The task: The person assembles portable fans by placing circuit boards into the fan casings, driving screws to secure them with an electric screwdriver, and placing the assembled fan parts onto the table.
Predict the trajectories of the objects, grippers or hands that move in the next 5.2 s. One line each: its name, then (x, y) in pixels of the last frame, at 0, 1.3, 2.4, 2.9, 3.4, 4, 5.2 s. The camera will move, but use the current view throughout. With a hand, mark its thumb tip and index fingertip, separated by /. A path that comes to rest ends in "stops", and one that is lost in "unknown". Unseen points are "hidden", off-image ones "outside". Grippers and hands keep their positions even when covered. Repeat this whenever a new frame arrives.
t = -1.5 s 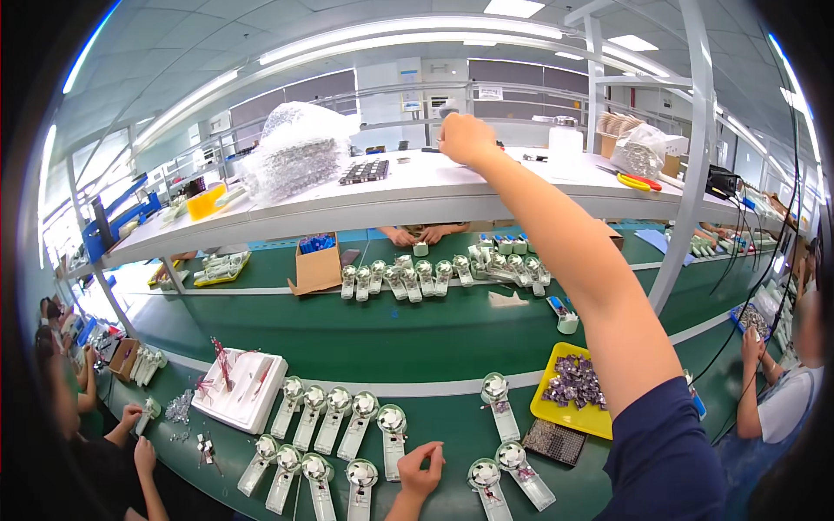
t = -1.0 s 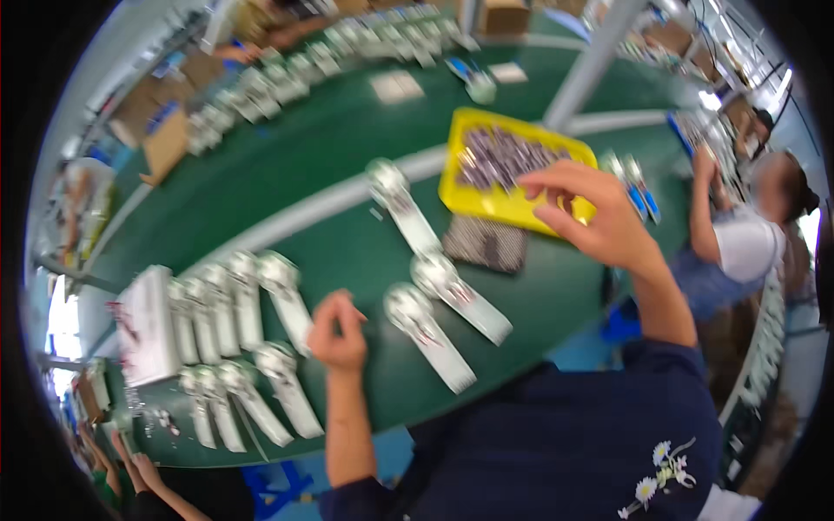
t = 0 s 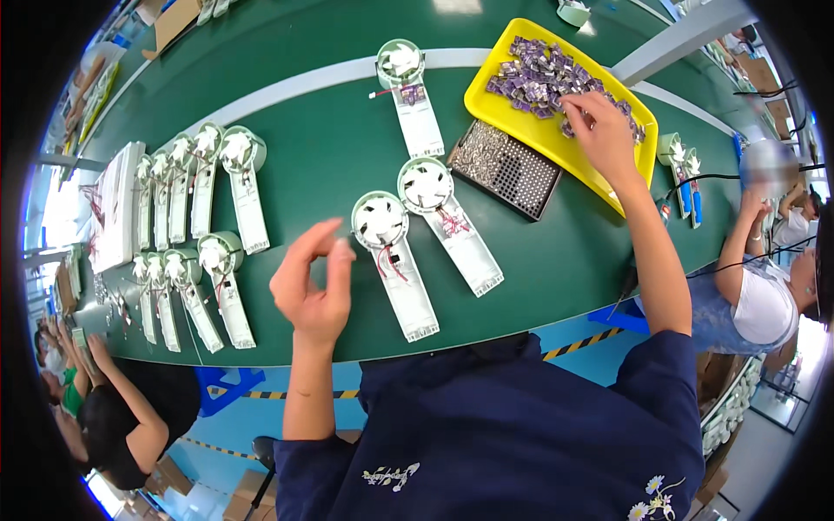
small purple circuit board: (568, 107) (474, 254) (406, 281) (401, 267) (403, 272) stops
left hand: (340, 246)/(337, 220) (369, 252)/(377, 245) (371, 263)/(379, 253) (373, 261)/(379, 251) (376, 263)/(380, 255) (377, 265)/(380, 257) (386, 285)/(385, 263)
right hand: (568, 108)/(562, 97) (489, 243)/(481, 223) (418, 299)/(401, 251) (418, 281)/(396, 249) (421, 286)/(399, 259) (413, 287)/(400, 267) (412, 285)/(403, 261)

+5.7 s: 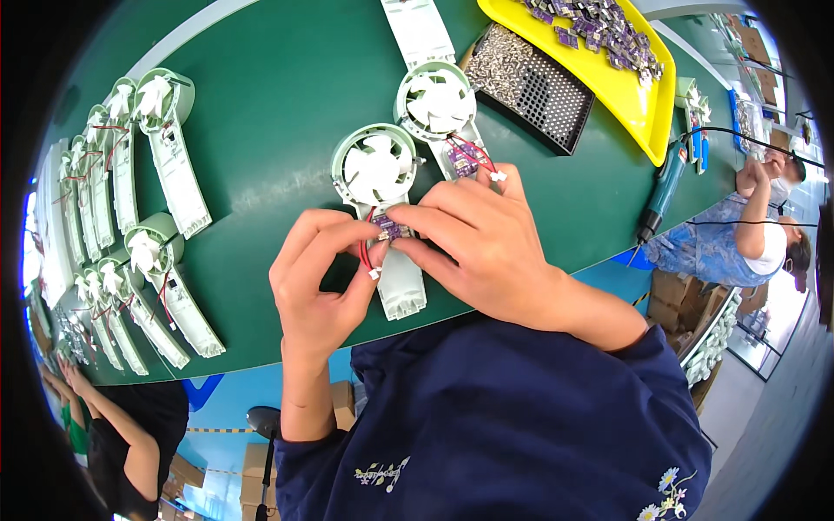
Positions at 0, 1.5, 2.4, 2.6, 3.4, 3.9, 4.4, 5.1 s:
teal electric screwdriver: (662, 190) (720, 220) (706, 160) (700, 188) (655, 311) (639, 301) (609, 361) (681, 169)
left hand: (376, 245)/(373, 227) (368, 252)/(365, 235) (359, 250)/(357, 235) (362, 248)/(360, 234) (385, 238)/(381, 217) (381, 247)/(383, 223) (386, 247)/(386, 221) (373, 225)/(369, 207)
right hand: (409, 243)/(400, 215) (746, 231)/(739, 191) (751, 200)/(678, 102) (693, 247)/(683, 106) (627, 458)/(779, 291) (584, 455)/(753, 284) (512, 464)/(720, 391) (730, 201)/(729, 161)

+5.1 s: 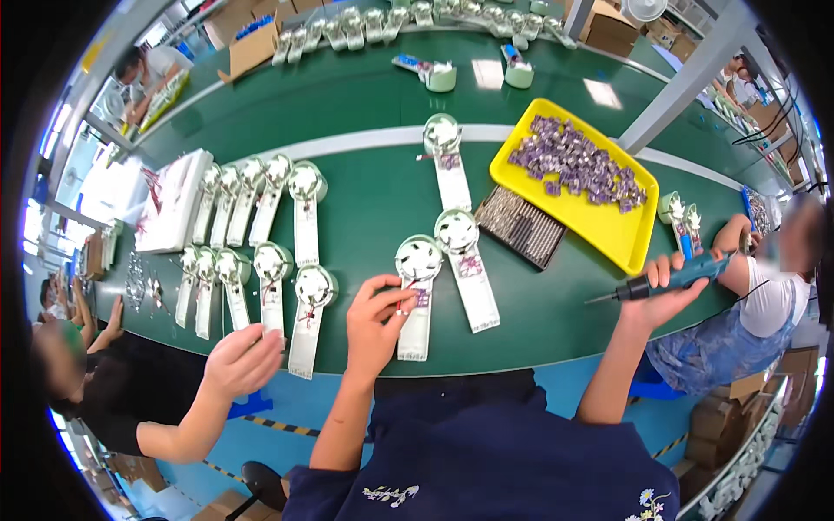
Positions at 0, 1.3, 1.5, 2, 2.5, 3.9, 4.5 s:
pale green fan casing: (416, 294) (396, 153) (404, 153) (412, 156) stops
small purple circuit board: (418, 298) (397, 153) (405, 153) (412, 150) stops
teal electric screwdriver: (669, 277) (648, 288) (649, 290) (649, 291) (667, 278) (627, 238) (614, 256)
left hand: (413, 303)/(413, 291) (384, 156)/(381, 146) (392, 155)/(391, 145) (396, 175)/(393, 152) (467, 286)/(473, 257) (444, 286)/(454, 268) (454, 283)/(462, 264)
right hand: (705, 283)/(699, 248) (673, 284)/(664, 265) (674, 285)/(664, 266) (675, 283)/(666, 262) (705, 276)/(692, 237) (668, 278)/(660, 167) (661, 299)/(658, 167)

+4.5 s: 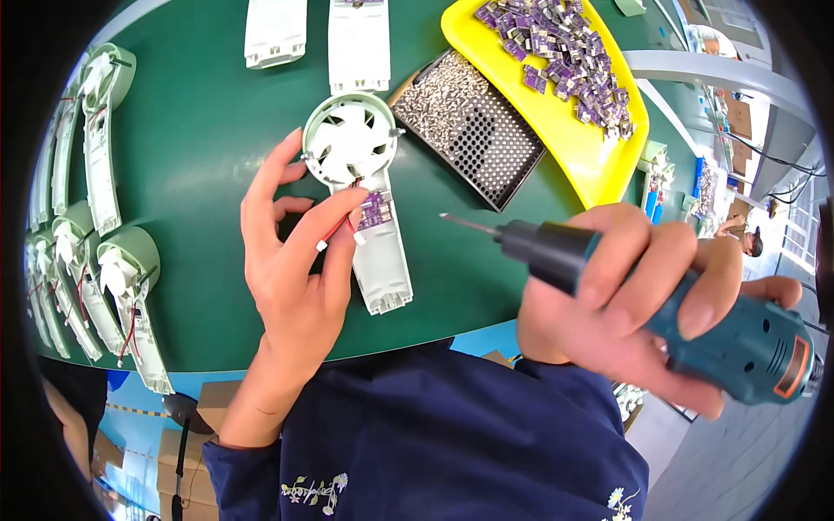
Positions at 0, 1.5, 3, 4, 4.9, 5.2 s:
pale green fan casing: (366, 203) (377, 190) outside (221, 18) (233, 17) (241, 10)
pale green fan casing: (358, 33) (358, 33) (358, 33) (358, 33) outside outside
teal electric screwdriver: (665, 313) (607, 299) (598, 257) (596, 214) (629, 242) (629, 242)
left hand: (340, 221)/(355, 193) (351, 208)/(354, 188) (198, 5)/outside (199, 9)/(203, 3) (218, 24)/outside (236, 7)/outside
right hand: (698, 438)/(804, 295) (588, 439)/(729, 258) (626, 269)/(628, 241) (597, 218)/(619, 214) (317, 26)/outside (339, 5)/outside

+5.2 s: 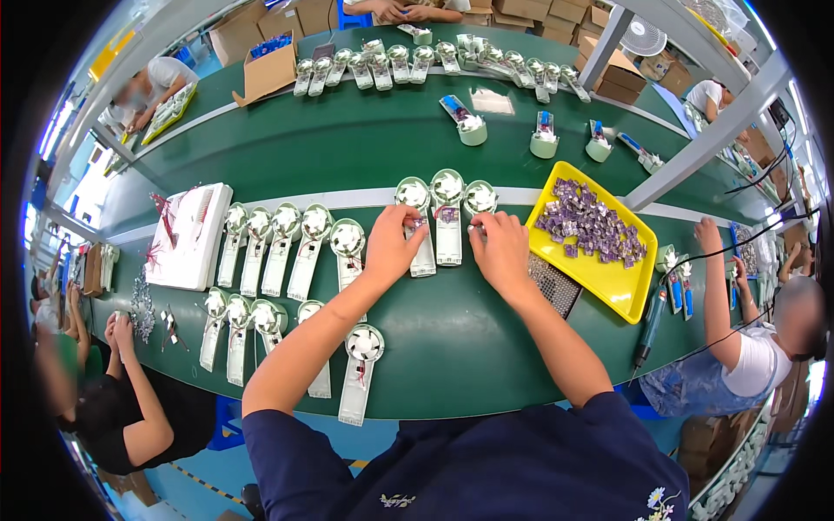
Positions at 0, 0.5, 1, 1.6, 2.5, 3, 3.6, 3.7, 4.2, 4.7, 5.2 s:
pale green fan casing: (417, 225) (421, 227) (415, 226) (422, 220) (426, 224) (427, 223) (417, 217) (420, 216) (411, 208) (424, 222) (424, 222)
pale green fan casing: (482, 220) (484, 224) (475, 228) (476, 227) (475, 221) (478, 223) (474, 218) (477, 217) (476, 210) (496, 222) (484, 257)
left hand: (421, 227)/(414, 215) (422, 224)/(424, 211) (441, 233)/(438, 213) (444, 221)/(443, 206) (428, 227)/(431, 198) (438, 220)/(446, 208) (435, 212)/(434, 204) (437, 211)/(436, 204) (431, 206)/(430, 202) (467, 222)/(466, 212) (477, 249)/(491, 247)
right hand: (473, 232)/(476, 223) (478, 232)/(477, 223) (460, 239)/(470, 222) (467, 234)/(470, 219) (492, 217)/(483, 198) (477, 226)/(470, 216) (473, 218)/(474, 215) (475, 217)/(476, 212) (481, 201)/(486, 199) (508, 214)/(508, 209) (509, 257)/(505, 250)

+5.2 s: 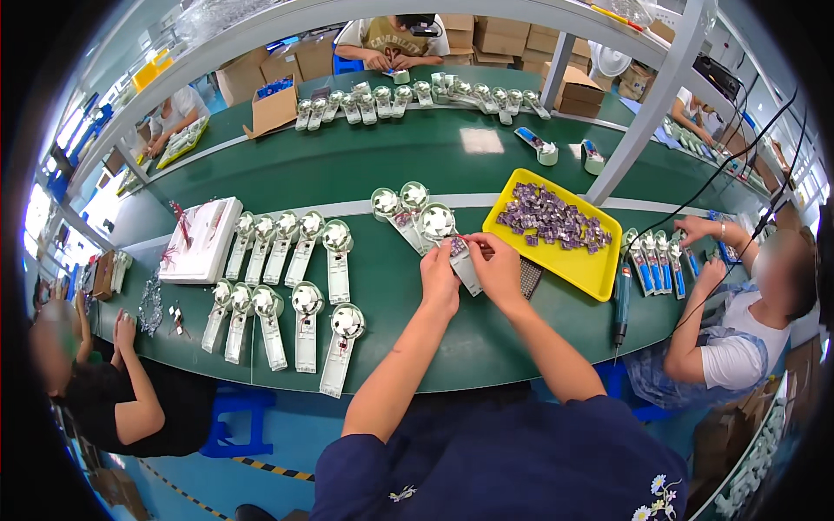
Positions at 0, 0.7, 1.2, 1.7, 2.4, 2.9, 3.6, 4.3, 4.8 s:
pale green fan casing: (420, 206) (420, 206) (420, 206) (420, 206) (420, 206) (423, 216) (428, 221) stops
pale green fan casing: (451, 246) (465, 192) (433, 94) (409, 102) hidden hidden hidden hidden hidden
small purple circuit board: hidden (419, 214) (419, 214) (419, 214) (419, 214) (424, 218) (430, 222) stops
left hand: (444, 239)/(457, 238) (458, 210)/(472, 208) (472, 326)/(483, 328) (455, 286)/(467, 287) (478, 311)/(491, 312) (464, 307)/(476, 305) (450, 273)/(443, 254) (448, 269)/(443, 254) (458, 269)/(452, 260)
right hand: (471, 243)/(469, 239) (470, 223)/(483, 191) (409, 86)/(425, 83) (392, 86)/(406, 84) (440, 192)/(438, 172) (430, 219)/(431, 208) (443, 224)/(445, 222) (449, 225)/(445, 219) (456, 225)/(455, 223)

